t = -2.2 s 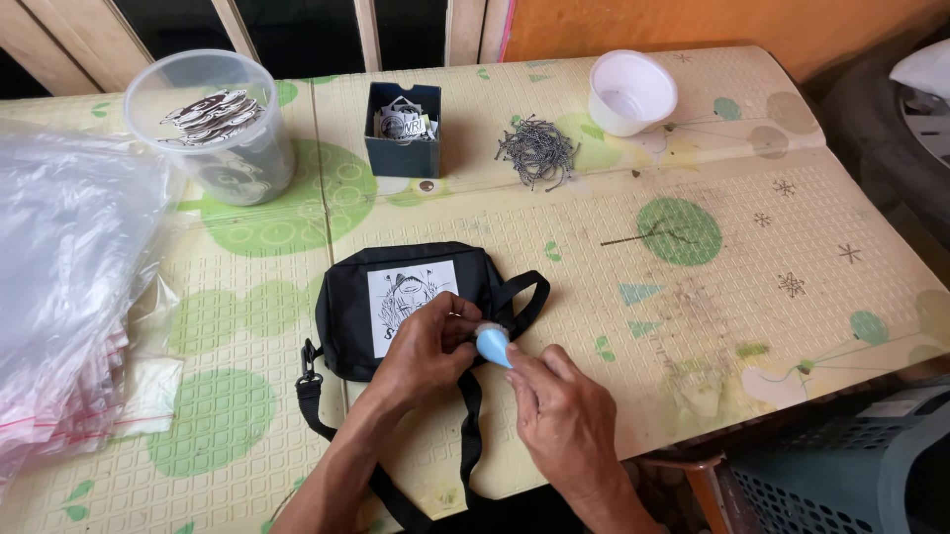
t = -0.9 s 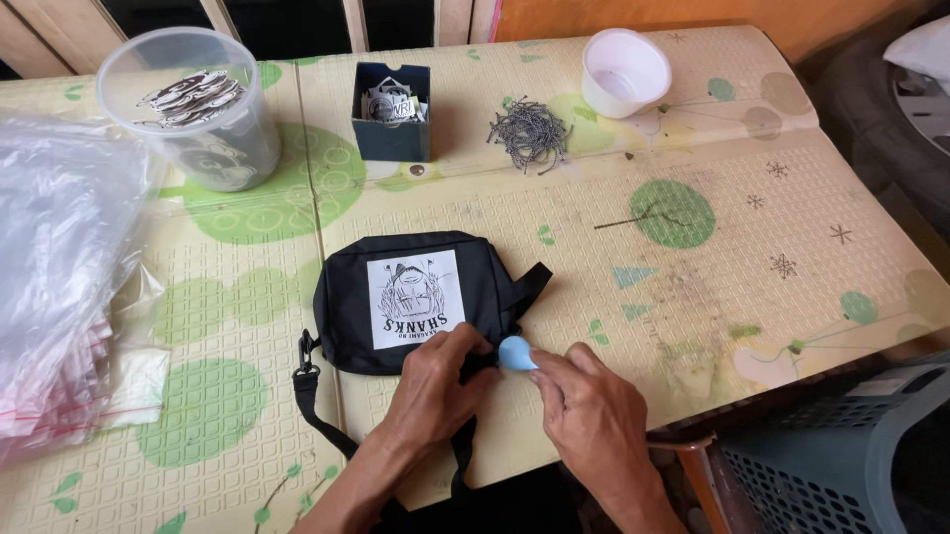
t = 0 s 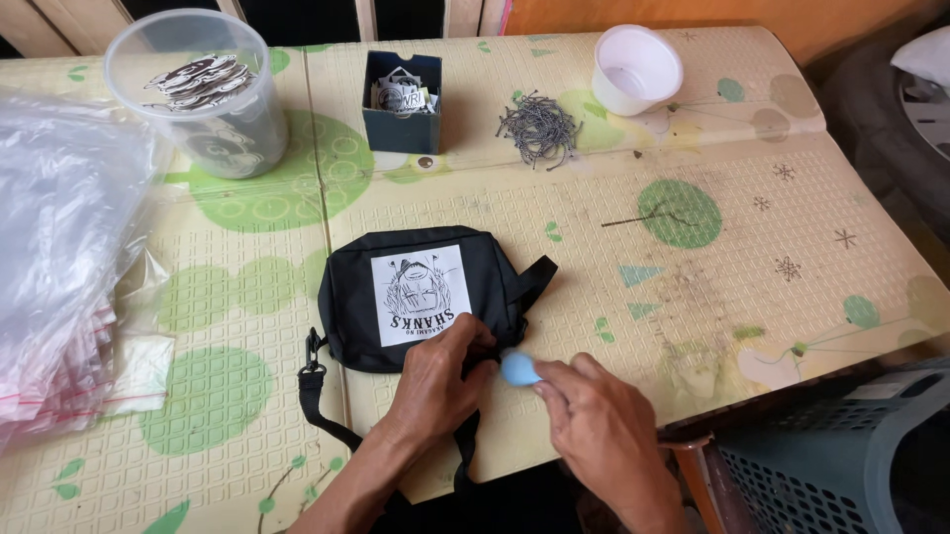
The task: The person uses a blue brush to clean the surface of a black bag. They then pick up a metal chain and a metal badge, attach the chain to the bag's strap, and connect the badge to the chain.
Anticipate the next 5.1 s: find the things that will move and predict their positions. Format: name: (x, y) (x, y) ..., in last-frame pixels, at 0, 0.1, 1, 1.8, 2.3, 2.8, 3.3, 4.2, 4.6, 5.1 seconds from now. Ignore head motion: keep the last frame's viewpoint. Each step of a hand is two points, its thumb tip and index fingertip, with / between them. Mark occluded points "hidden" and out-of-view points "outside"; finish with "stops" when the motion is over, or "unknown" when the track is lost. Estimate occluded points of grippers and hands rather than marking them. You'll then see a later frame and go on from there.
light blue brush: (536, 377) (562, 366) (567, 367) (531, 335) (442, 375) (416, 384) (477, 244) (507, 321) (612, 353) (435, 392)
left hand: (484, 369)/(486, 343) (480, 368)/(482, 342) (429, 369)/(457, 340) (464, 301)/(453, 307) (388, 224)/(394, 243) (371, 244)/(373, 232) (367, 244)/(375, 231) (371, 246)/(382, 236) (442, 357)/(437, 306) (427, 309)/(410, 314)
right hand: (541, 387)/(528, 367) (565, 380)/(558, 354) (566, 385)/(567, 351) (532, 357)/(534, 324) (449, 399)/(433, 368) (413, 375)/(392, 388) (483, 256)/(467, 242) (534, 345)/(494, 313) (612, 385)/(614, 327) (443, 413)/(429, 381)

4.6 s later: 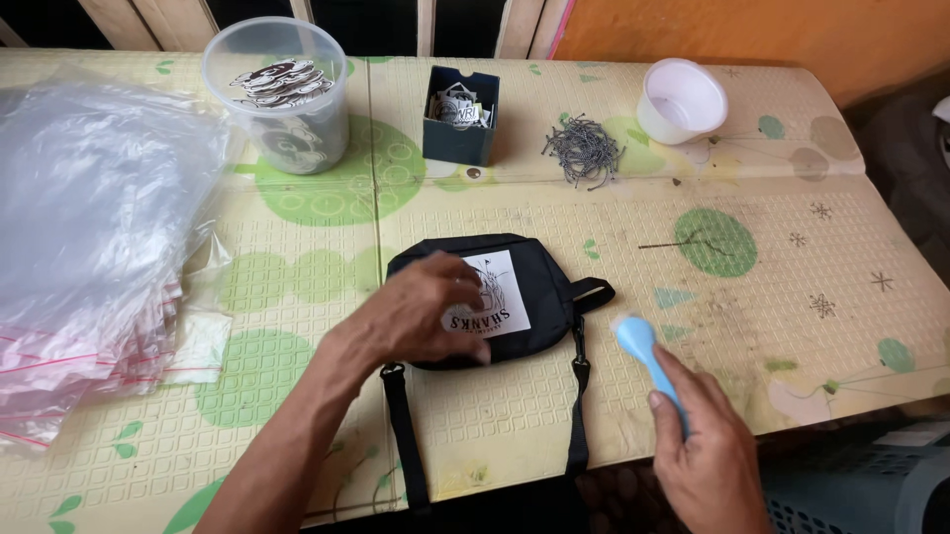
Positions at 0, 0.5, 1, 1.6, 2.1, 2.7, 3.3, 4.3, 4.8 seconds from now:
black shoulder bag with white printed patch: (481, 298) (479, 296) (480, 297) (478, 295) (473, 276) (474, 278) (462, 278) (465, 275) (475, 270)
light blue brush: (655, 369) (482, 391) (573, 346) (519, 463) (648, 288) stops
left hand: (487, 359)/(484, 311) (475, 312)/(458, 315) (474, 309)/(457, 316) (474, 307)/(452, 311) (467, 305)/(456, 312) (444, 250)/(448, 274) (419, 244)/(439, 255) (481, 336)/(470, 296) (490, 293)/(476, 297)
right hand: (653, 400)/(658, 345) (489, 412)/(477, 380) (575, 375)/(579, 331) (534, 474)/(501, 451) (642, 310)/(653, 289) (404, 347)/(410, 344) (397, 325)/(402, 320) (563, 372)/(585, 375) (552, 340)/(564, 342)

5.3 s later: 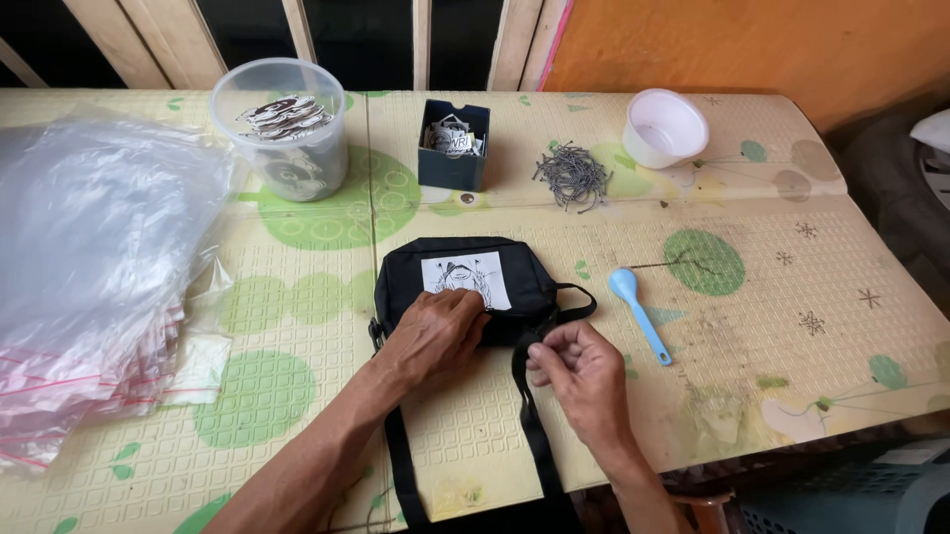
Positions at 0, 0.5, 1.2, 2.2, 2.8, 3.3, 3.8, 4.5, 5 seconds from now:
black shoulder bag with white printed patch: (466, 291) (457, 284) (459, 270) (454, 269) (450, 269) (450, 275) (448, 273) stops
left hand: (482, 314)/(469, 317) (484, 320)/(475, 318) (491, 301)/(491, 301) (494, 303)/(478, 306) (491, 295)/(482, 309) (488, 302)/(480, 314) (477, 308)/(475, 315) (474, 320)/(476, 317) (482, 314)/(476, 315)
right hand: (534, 347)/(544, 350) (545, 288)/(540, 272) (514, 296)/(532, 275) (522, 293)/(522, 265) (511, 291)/(527, 269) (520, 300)/(528, 261) (520, 300)/(527, 255) (525, 278)/(520, 261) (496, 305)/(513, 260)

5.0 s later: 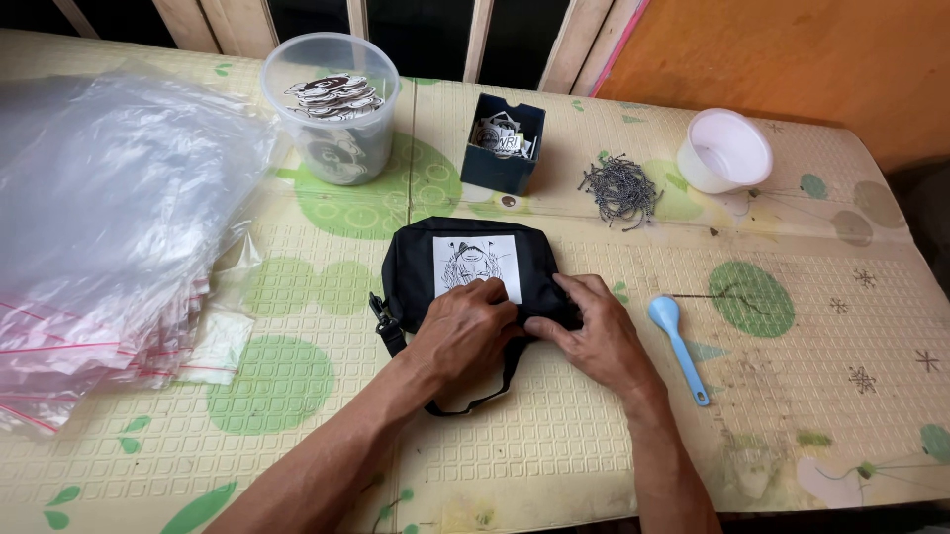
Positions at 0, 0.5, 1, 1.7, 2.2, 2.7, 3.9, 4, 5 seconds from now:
left hand: (515, 327)/(508, 327) (519, 344)/(505, 331) (514, 331)/(505, 327) (489, 304)/(492, 299) (433, 300)/(434, 299) (386, 339)/(404, 323) (410, 296)/(399, 287) (399, 297)/(398, 287) (489, 328)/(482, 324)
right hand: (532, 321)/(554, 275) (556, 314)/(561, 285) (530, 329)/(555, 277) (570, 313)/(556, 260) (566, 324)/(554, 268) (535, 341)/(529, 290) (375, 389)/(393, 389) (393, 398)/(408, 401) (561, 315)/(558, 278)

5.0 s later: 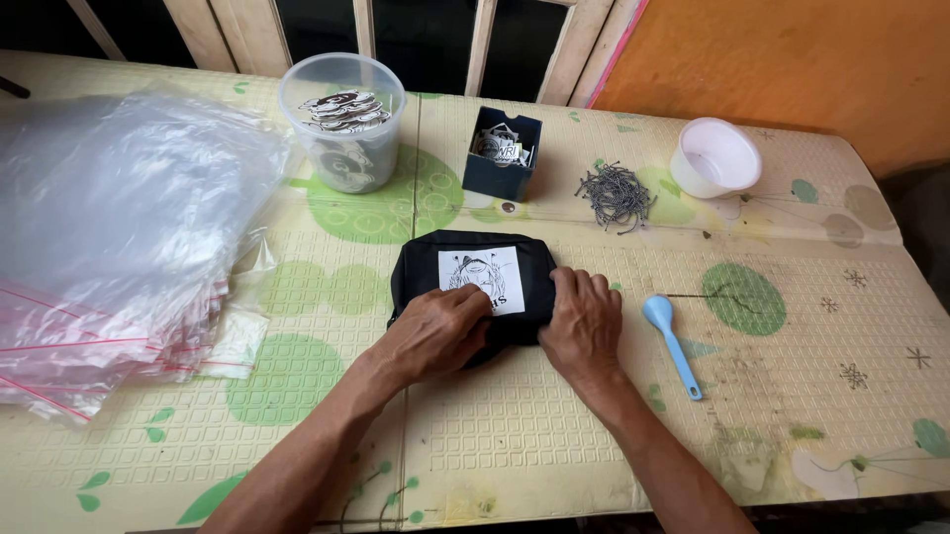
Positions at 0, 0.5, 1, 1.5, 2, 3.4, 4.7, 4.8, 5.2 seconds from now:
left hand: (488, 324)/(482, 320) (481, 324)/(479, 318) (485, 323)/(482, 321) (472, 295)/(474, 295) (467, 294)/(468, 295) (509, 340)/(501, 340) (499, 326)/(490, 334) stops
right hand: (557, 313)/(554, 278) (548, 336)/(573, 308) (560, 304)/(566, 275) (494, 344)/(499, 346) (479, 352)/(494, 356) (560, 294)/(552, 282) (544, 340)/(558, 313) (532, 343)/(555, 315) (487, 348)/(498, 351)

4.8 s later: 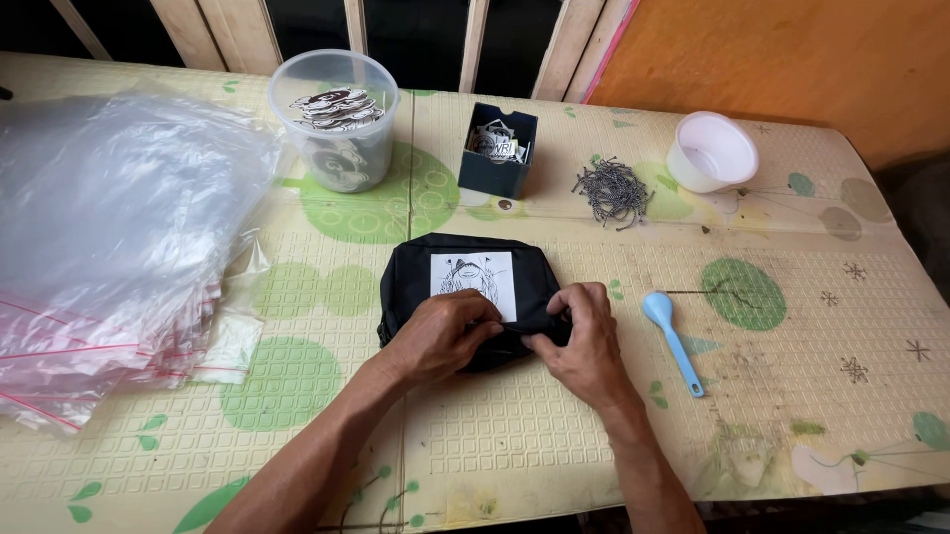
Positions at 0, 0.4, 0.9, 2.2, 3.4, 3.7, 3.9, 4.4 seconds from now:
black shoulder bag with white printed patch: (471, 297) (472, 296) (472, 295) (451, 285) stops
left hand: (499, 326)/(491, 333) (498, 323)/(491, 332) (473, 353)/(477, 334) (480, 331)/(483, 327) (491, 326)/(488, 324) (493, 325)/(489, 323) (495, 324)/(492, 325) (496, 337)/(499, 345)
right hand: (533, 343)/(556, 314) (487, 350)/(498, 352) (493, 346)/(504, 351) (528, 327)/(553, 316) (535, 325)/(540, 333) (526, 329)/(538, 322) (529, 323)/(539, 316) (536, 326)/(533, 284)

